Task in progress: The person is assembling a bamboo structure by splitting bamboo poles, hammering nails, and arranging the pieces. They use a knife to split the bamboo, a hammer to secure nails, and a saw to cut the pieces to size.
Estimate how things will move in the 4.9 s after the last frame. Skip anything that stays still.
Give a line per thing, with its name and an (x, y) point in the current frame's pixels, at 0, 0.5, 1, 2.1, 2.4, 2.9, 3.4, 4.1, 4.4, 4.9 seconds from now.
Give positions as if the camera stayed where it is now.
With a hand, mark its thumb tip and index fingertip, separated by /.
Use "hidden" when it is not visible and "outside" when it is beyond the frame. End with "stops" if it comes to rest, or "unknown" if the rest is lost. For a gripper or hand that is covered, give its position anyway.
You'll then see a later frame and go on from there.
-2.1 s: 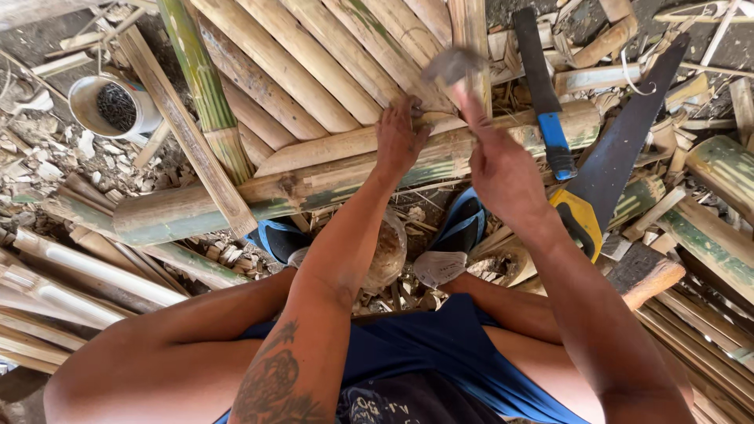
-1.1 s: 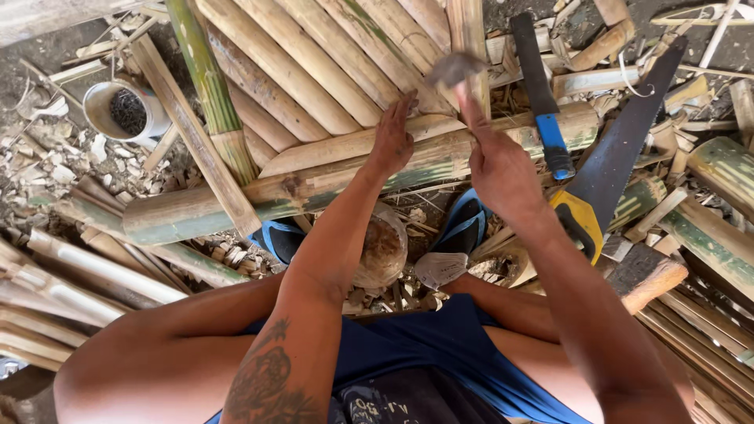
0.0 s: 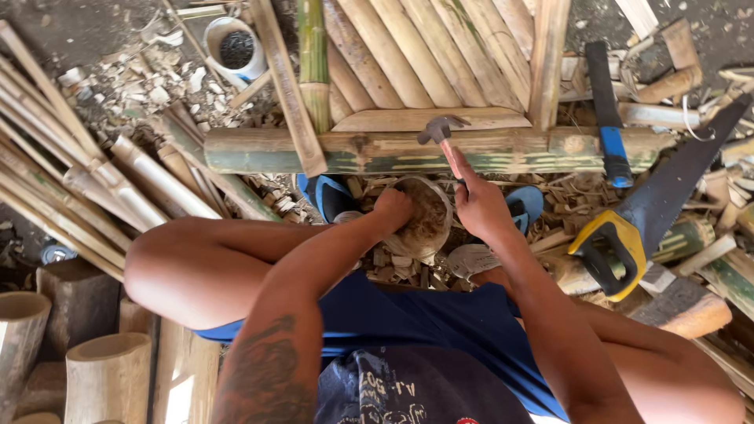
claw hammer: (454, 163) (421, 157) (410, 147) (399, 119) (401, 118) (404, 105) (414, 108) (407, 103) (403, 108) (403, 147)
left hand: (396, 217)/(395, 216) (400, 215)/(400, 210) (397, 206)/(398, 207) (369, 123)/(364, 115) (369, 123)/(363, 115) (371, 121)/(355, 109) (347, 128)/(355, 112) stops
right hand: (460, 189)/(457, 146) (431, 181)/(420, 138) (418, 166)/(407, 127) (406, 147)/(396, 103) (411, 143)/(397, 100) (405, 134)/(394, 89) (408, 136)/(400, 91) (398, 138)/(394, 97) (403, 144)/(393, 101) (416, 171)/(404, 130)

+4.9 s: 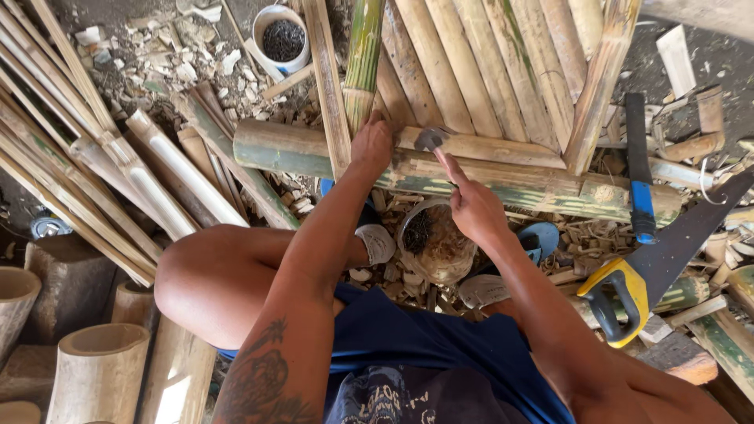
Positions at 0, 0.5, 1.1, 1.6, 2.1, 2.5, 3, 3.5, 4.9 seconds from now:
claw hammer: (449, 168) (487, 135) (508, 138) stops
long split bamboo slat: (328, 78) (328, 78) (410, 54) outside outside outside outside outside outside
large knife with blue handle: (639, 167) (639, 167) (639, 167) (639, 167) (639, 167) (639, 167) (639, 167) (639, 167) (750, 216)
left hand: (391, 141)/(403, 125) (397, 128)/(397, 108) (418, 85)/(409, 75) (491, 13)/outside outside outside outside (518, 33)/outside (678, 158)/(674, 93)
right hand: (459, 195)/(455, 152) (492, 159)/(500, 131) (480, 125)/(480, 113) (634, 35)/(668, 26) (578, 47)/(586, 30) (577, 48)/(585, 30) (584, 48)/(593, 28) (640, 131)/(648, 120) (699, 253)/(716, 256)

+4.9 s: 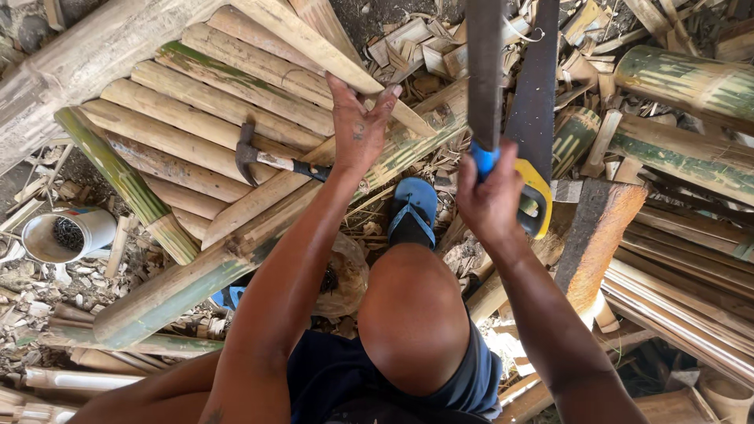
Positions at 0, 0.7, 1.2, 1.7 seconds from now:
long split bamboo slat: (324, 54) (296, 58) (284, 59) (264, 69)
large knife with blue handle: (484, 88) (419, 98) (437, 122) (418, 92)
left hand: (390, 96)/(338, 54) (381, 98)/(332, 69) (379, 93)/(324, 69) (371, 95)/(316, 74)
right hand: (463, 160)/(479, 150) (436, 158)/(450, 153) (449, 148)/(458, 145) (436, 154)/(449, 147)

